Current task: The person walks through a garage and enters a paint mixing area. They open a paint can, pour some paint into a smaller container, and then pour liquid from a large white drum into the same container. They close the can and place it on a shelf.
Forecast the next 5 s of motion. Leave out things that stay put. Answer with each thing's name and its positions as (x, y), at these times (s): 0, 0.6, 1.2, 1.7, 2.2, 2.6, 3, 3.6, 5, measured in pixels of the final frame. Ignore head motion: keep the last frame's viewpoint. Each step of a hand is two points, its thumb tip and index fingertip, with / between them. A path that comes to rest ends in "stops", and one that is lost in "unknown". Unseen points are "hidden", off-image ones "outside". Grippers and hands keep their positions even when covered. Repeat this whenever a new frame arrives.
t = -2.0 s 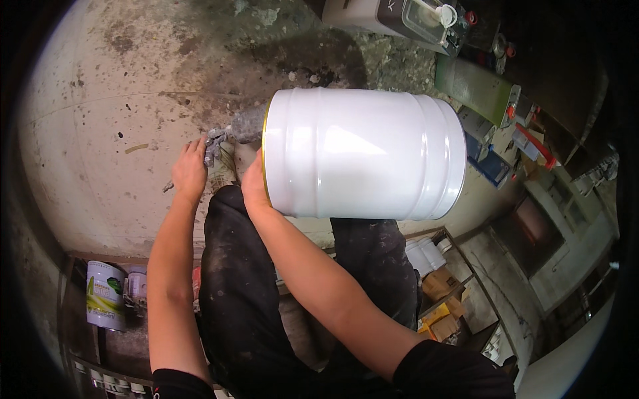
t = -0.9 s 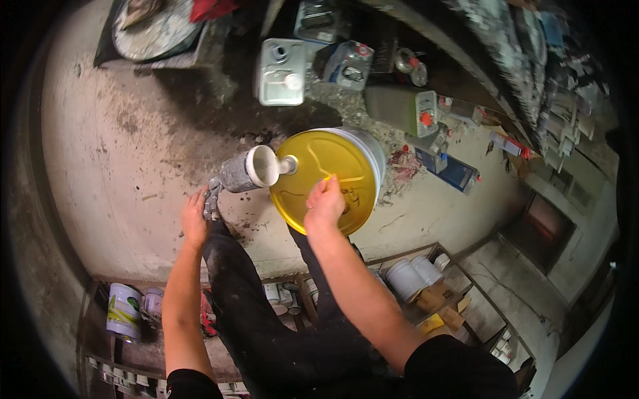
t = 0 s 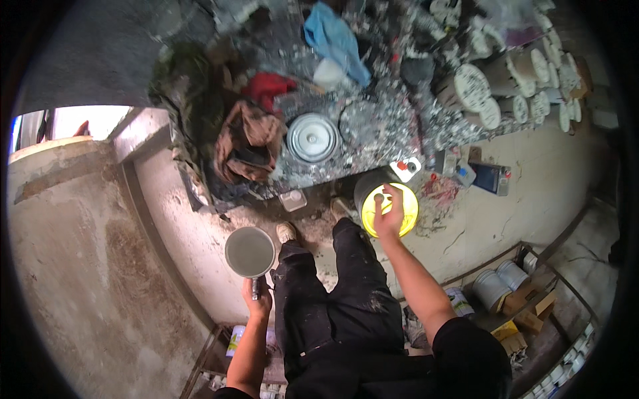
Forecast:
paint-stained spray gun with cup: (252, 261) (231, 180) (239, 161) (248, 173) (259, 157) (246, 159) (268, 196) (195, 135) (120, 174)
round grey spray cup lid: (313, 138) (326, 161) (303, 113) (338, 109) (363, 94) (346, 113) (360, 148) (374, 20) (113, 153)
left hand: (259, 276)/(260, 273) (212, 224)/(203, 192) (207, 213)/(206, 193) (199, 221)/(203, 209) (205, 222)/(212, 187) (204, 210)/(198, 174) (217, 244)/(222, 211) (167, 239)/(174, 196) (149, 194)/(151, 194)
right hand: (376, 202)/(383, 190) (263, 225)/(251, 106) (129, 236)/(78, 126) unknown

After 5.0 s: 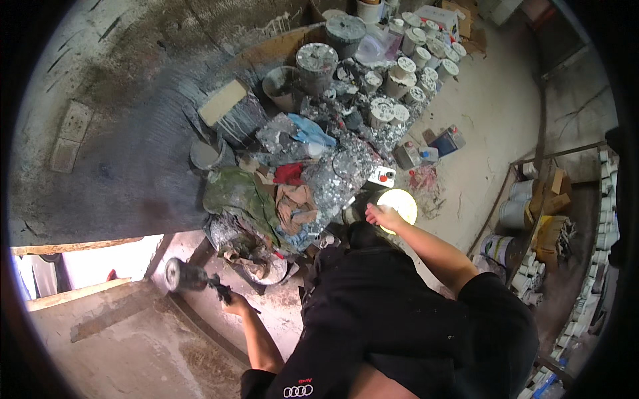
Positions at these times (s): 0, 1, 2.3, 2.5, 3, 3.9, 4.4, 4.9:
paint-stained spray gun with cup: (196, 280) (196, 258) (171, 204) (167, 173) (168, 170) (180, 164) (240, 181) (246, 185)
round grey spray cup lid: (173, 274) (173, 248) (148, 193) (141, 159) (143, 153) (153, 146) (230, 154) (227, 158)
left hand: (227, 285)/(229, 286) (224, 270)/(225, 272) (206, 216)/(203, 214) (200, 193)/(199, 192) (201, 192)/(200, 195) (208, 198)/(206, 198) (249, 221)/(241, 214) (275, 217)/(243, 206)
right hand: (366, 205)/(366, 217) (384, 208)/(383, 221) (397, 212)/(393, 225) (395, 212)/(391, 224) (391, 217)/(390, 227) (285, 171)/(285, 147) (225, 178)/(218, 131) (232, 185)/(213, 144)

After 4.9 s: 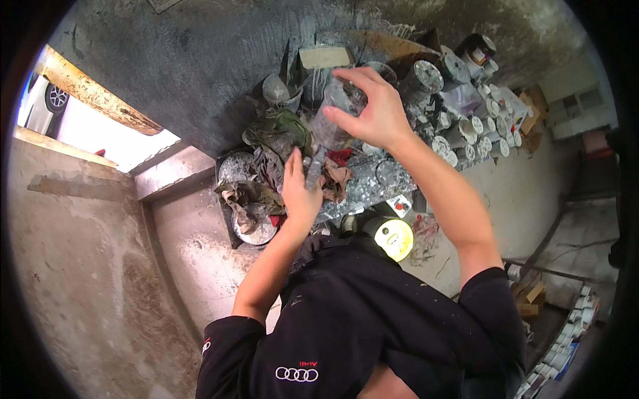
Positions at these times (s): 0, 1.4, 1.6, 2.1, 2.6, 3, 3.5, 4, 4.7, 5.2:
paint-stained spray gun with cup: (326, 131) (355, 259) (351, 266) (344, 252) (343, 260) (289, 228) (281, 163) (343, 88) (374, 34) (373, 40)
round grey spray cup lid: (344, 95) (378, 256) (381, 273) (372, 250) (375, 253) (313, 177) stops
left hand: (319, 177)/(299, 150) (363, 284)/(360, 225) (359, 294)/(370, 235) (354, 278)/(347, 214) (346, 284)/(349, 223) (301, 237)/(273, 197) (303, 168)/(267, 144) (279, 148)/(270, 129) (291, 181)/(291, 167) (336, 223)/(337, 212)
right hand: (330, 119)/(335, 77) (369, 283)/(354, 238) (382, 300)/(361, 281) (363, 283)/(349, 234) (395, 291)/(346, 246) (325, 173)/(321, 172) (287, 209)/(288, 187) (334, 138)/(332, 127) (360, 74)/(362, 79) (365, 80)/(368, 85)

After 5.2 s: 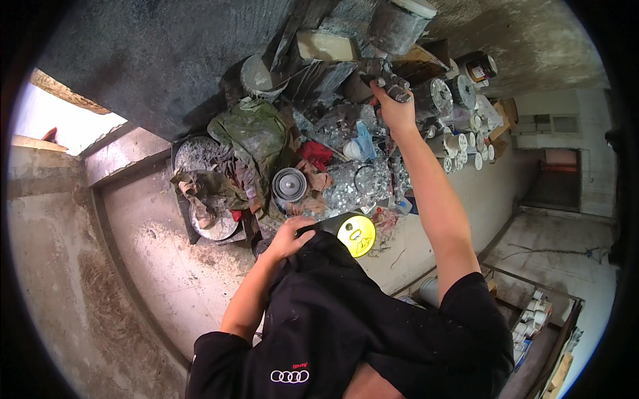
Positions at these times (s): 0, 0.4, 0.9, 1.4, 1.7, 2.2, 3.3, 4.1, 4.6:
white drum with yellow top: (350, 233) (350, 233) (350, 233) (350, 233) (350, 233) (350, 233) (350, 233) (346, 244) (318, 266)
paint-stained spray gun with cup: (391, 42) (394, 40) (406, 34) (390, 51) (390, 51) (376, 30) (264, 229) (288, 274) (279, 274)
pinkish-brown rag: (313, 192) (315, 185) stops
left hand: (310, 231)/(311, 219) (312, 202)/(317, 193) (314, 193)/(318, 188) (318, 203)/(312, 192) (305, 200)/(294, 165) (297, 197)/(292, 159) (285, 250)/(282, 224) (291, 296)/(281, 286) (282, 294)/(268, 286)
right hand: (370, 85)/(372, 91) (370, 80)/(372, 87) (374, 78)/(376, 85) (407, 99)/(419, 89) (430, 80)/(433, 67) (430, 45)/(433, 34) (368, 225)/(366, 216) (356, 244)/(353, 250) (309, 271)/(307, 280)

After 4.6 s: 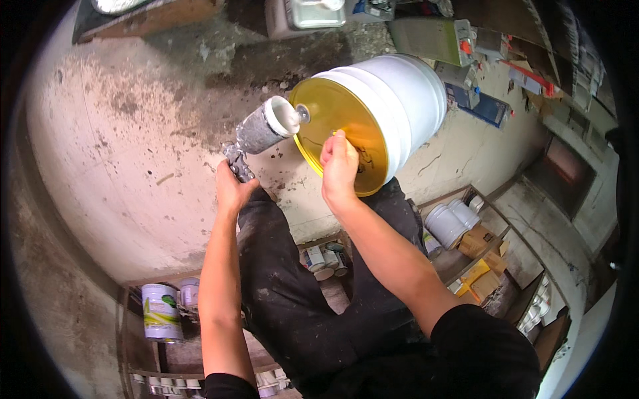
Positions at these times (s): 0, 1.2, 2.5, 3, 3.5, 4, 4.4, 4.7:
white drum with yellow top: (369, 122) (347, 122) (414, 89) (434, 80) stops
paint-stained spray gun with cup: (256, 135) (238, 138) (239, 90) hidden hidden hidden hidden hidden
left hand: (254, 180)/(228, 159) (243, 176)/(219, 163) (312, 180)/(305, 139) unknown
right hand: (340, 131)/(329, 152) (267, 143)/(270, 148) (422, 97)/(417, 92) unknown

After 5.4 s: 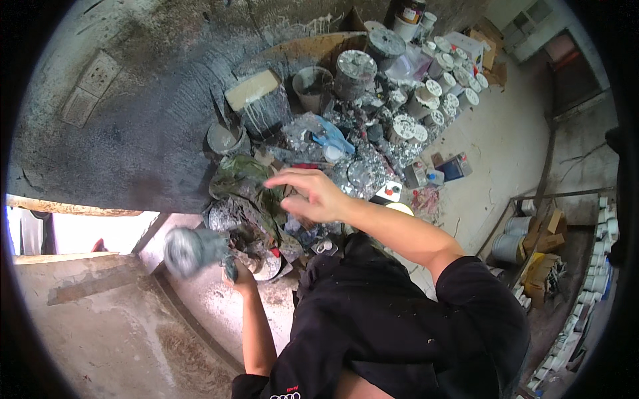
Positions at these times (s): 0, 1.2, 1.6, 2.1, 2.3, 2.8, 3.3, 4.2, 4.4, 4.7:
paint-stained spray gun with cup: (205, 251) (205, 231) (201, 207) (184, 145) (185, 147) (186, 147) (204, 146) (269, 192) (287, 207) (328, 242)
round grey spray cup lid: (180, 251) (183, 219) (178, 195) (159, 125) (161, 128) (166, 125) (203, 119) (286, 140) (307, 173) (356, 218)
left hand: (235, 259)/(233, 256) (230, 255)/(229, 255) (225, 229)/(219, 229) (213, 172)/(212, 174) (214, 176)/(213, 178) (214, 177)/(214, 182) (225, 188)/(219, 182) (306, 227)/(255, 199) (330, 225)/(271, 170) (359, 262)/(330, 210)
right hand: (282, 204)/(274, 185) (389, 207)/(372, 223) (401, 213)/(386, 228) (395, 233)/(390, 245) (385, 245)/(389, 251) (331, 193)/(334, 181) (197, 163)/(211, 94) (267, 193)/(246, 140) (291, 231)/(258, 178) (343, 272)/(302, 239)

